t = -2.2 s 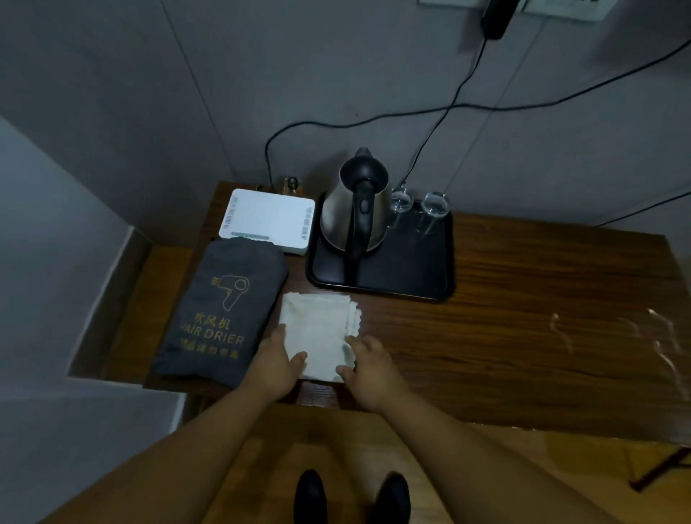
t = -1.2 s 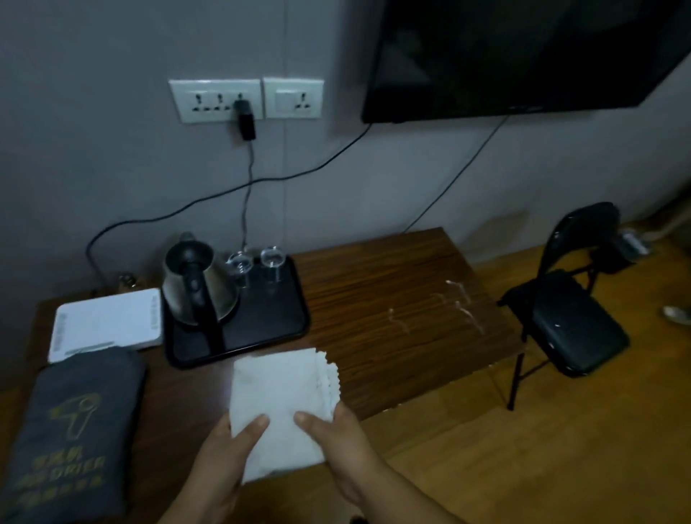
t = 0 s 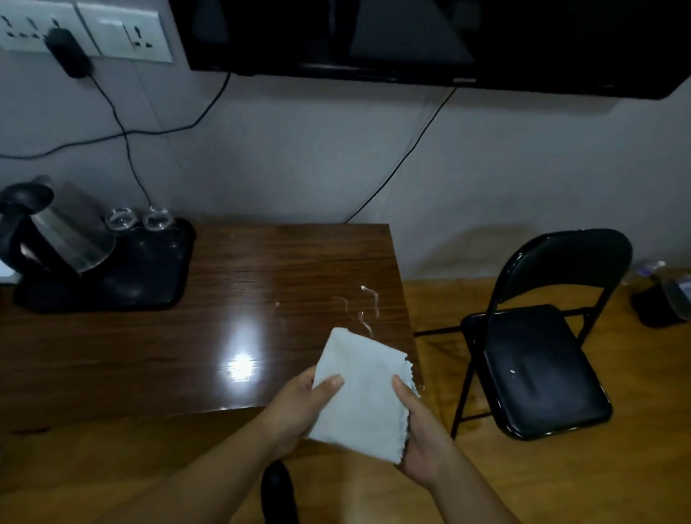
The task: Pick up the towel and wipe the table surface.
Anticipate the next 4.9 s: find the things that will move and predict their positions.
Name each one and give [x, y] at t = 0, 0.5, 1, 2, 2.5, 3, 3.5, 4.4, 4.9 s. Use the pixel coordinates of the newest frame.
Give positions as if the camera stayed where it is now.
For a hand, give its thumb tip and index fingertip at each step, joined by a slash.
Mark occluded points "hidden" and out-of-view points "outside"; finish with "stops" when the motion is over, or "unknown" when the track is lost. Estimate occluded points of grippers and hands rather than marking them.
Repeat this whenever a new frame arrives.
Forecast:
white towel: [363, 395] [411, 357] [387, 369] [376, 373] [358, 307] [381, 309] [374, 309] [347, 341] [284, 304]
left hand: [345, 375]/[347, 370] [349, 367]/[348, 368] [333, 377]/[308, 346] [333, 394]/[308, 348] [332, 394]/[308, 348] [332, 392]/[308, 348] [333, 393]/[309, 348] [330, 392]/[307, 347] [276, 378]/[236, 349]
right hand: [383, 376]/[362, 383] [411, 356]/[410, 348] [387, 395]/[370, 370] [377, 401]/[375, 404] [353, 326]/[346, 311] [378, 325]/[374, 309] [379, 325]/[366, 315] [354, 366]/[339, 355] [285, 322]/[273, 308]

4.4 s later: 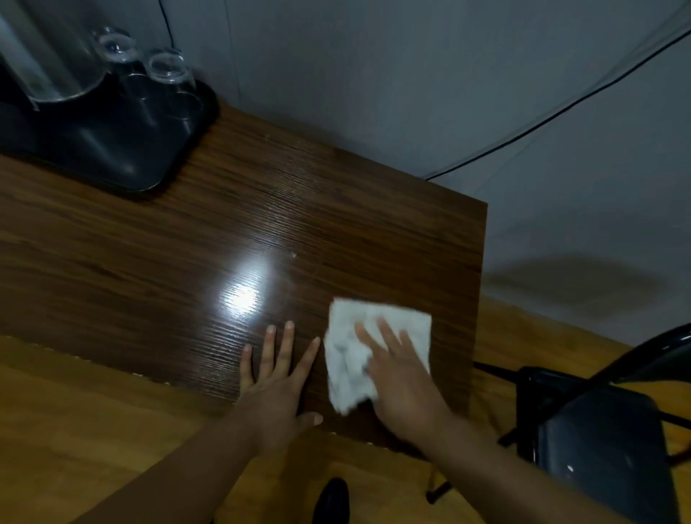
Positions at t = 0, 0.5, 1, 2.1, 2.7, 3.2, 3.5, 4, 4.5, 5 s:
white towel: [373, 349] [304, 259] [294, 260] [331, 374] [303, 352] [366, 278] [340, 369] [459, 364] [404, 386] [412, 392]
left hand: [322, 417]/[313, 337] [250, 367]/[210, 298] [243, 386]/[211, 302] [245, 385]/[214, 302] [246, 388]/[215, 302] [245, 388]/[216, 301] [245, 389]/[215, 300] [280, 373]/[262, 312] [390, 352]/[421, 359] [387, 382]/[411, 376]
right hand: [370, 389]/[353, 363] [295, 287]/[285, 259] [285, 289]/[276, 265] [327, 422]/[316, 406] [302, 391]/[289, 377] [353, 306]/[347, 273] [347, 389]/[333, 365] [467, 350]/[466, 336] [406, 382]/[409, 356] [422, 380]/[409, 366]

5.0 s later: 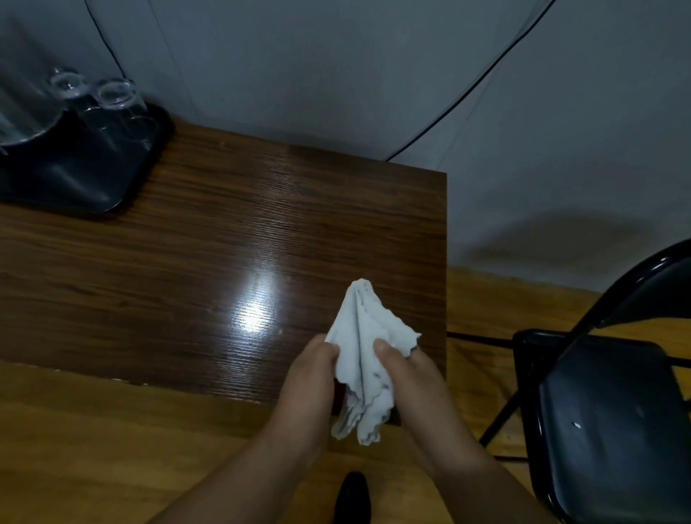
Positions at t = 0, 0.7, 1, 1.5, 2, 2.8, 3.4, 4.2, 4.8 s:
white towel: [367, 354] [369, 362] [365, 370] [377, 372] [346, 346] [362, 323] [385, 357] [401, 267] [381, 222]
left hand: [340, 347]/[363, 339] [388, 398]/[369, 331] [372, 384]/[362, 343] [354, 380]/[368, 368] [248, 329]/[256, 327] [317, 320]/[319, 325] [339, 385]/[338, 343] [282, 386]/[270, 307] [280, 385]/[270, 307]
right hand: [376, 342]/[365, 331] [378, 334]/[362, 329] [368, 355]/[354, 348] [407, 327]/[371, 344] [446, 331]/[459, 330] [401, 274]/[395, 281] [402, 386]/[413, 356] [379, 274]/[403, 244] [360, 238]/[376, 210]

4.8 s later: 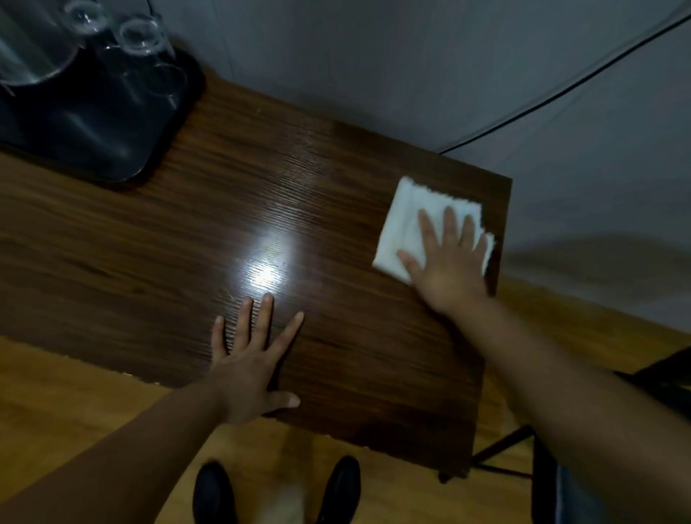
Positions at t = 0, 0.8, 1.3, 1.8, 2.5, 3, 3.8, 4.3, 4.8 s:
white towel: [432, 233] [419, 196] [337, 334] [387, 138] [281, 378] [329, 127] [232, 228] [237, 141] [122, 338]
left hand: [298, 403]/[297, 315] [298, 402]/[299, 314] [222, 289]/[220, 233] [209, 323]/[218, 234] [208, 320]/[220, 238] [210, 318]/[219, 236] [124, 297]/[139, 220] [120, 292]/[139, 217] [43, 272]/[46, 196]
right hand: [406, 249]/[427, 216] [390, 202]/[422, 181] [304, 350]/[342, 306] [362, 137]/[394, 124] [230, 405]/[277, 352] [297, 129]/[328, 104] [194, 232]/[235, 198] [202, 143]/[240, 118] [75, 341]/[139, 298]

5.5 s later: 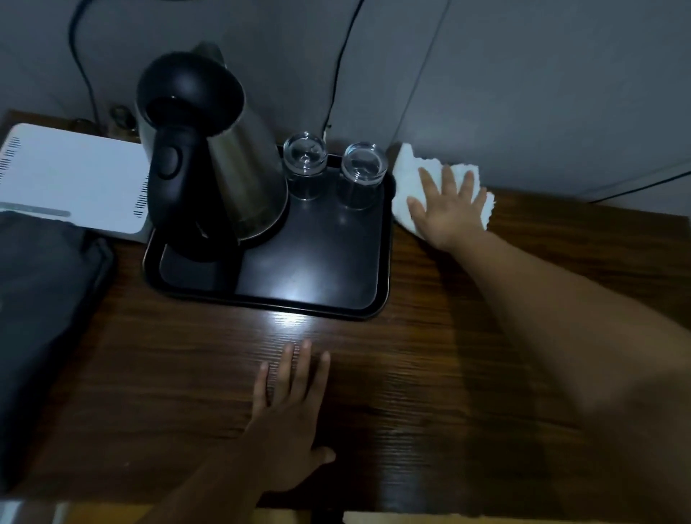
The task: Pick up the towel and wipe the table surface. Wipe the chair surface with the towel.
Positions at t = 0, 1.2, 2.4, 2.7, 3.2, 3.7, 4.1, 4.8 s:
white towel: [441, 197] [128, 367] [341, 470] [490, 451] outside outside outside outside
left hand: [333, 455]/[323, 354] [28, 396]/[49, 347] [264, 489]/[286, 420] [416, 478]/[400, 413] [496, 479]/[469, 422] outside/[626, 469] outside outside
right hand: [413, 198]/[426, 173] [62, 397]/[86, 335] [306, 483]/[338, 425] [464, 455]/[490, 406] [679, 468]/outside outside outside outside

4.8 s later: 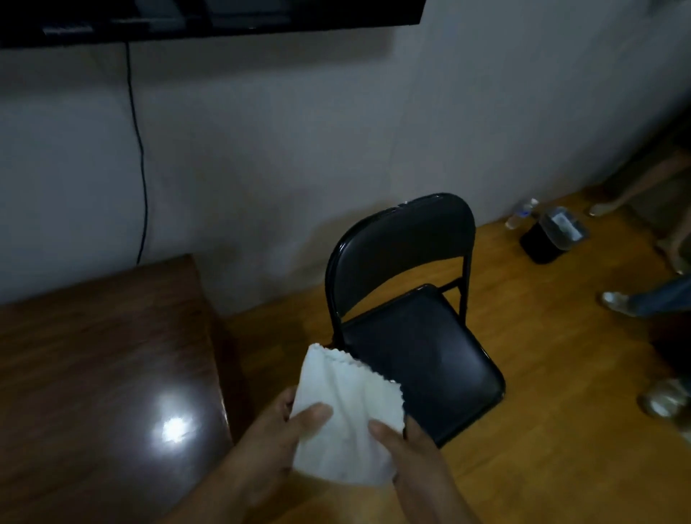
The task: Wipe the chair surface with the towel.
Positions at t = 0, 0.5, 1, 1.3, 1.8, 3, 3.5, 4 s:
white towel: [347, 416] [434, 411] [411, 389] [442, 404] [452, 429] [395, 376] [402, 372] [396, 372]
left hand: [329, 399]/[324, 387] [405, 408]/[404, 400] [391, 383]/[408, 380] [406, 384]/[411, 386] [426, 433]/[414, 407] [417, 462]/[394, 433] stops
right hand: [367, 421]/[375, 398] [496, 367]/[450, 369] [444, 389]/[428, 362] [463, 373]/[442, 377] [456, 408]/[440, 376] [400, 398]/[376, 379] [403, 393]/[383, 370] [400, 396]/[380, 372]

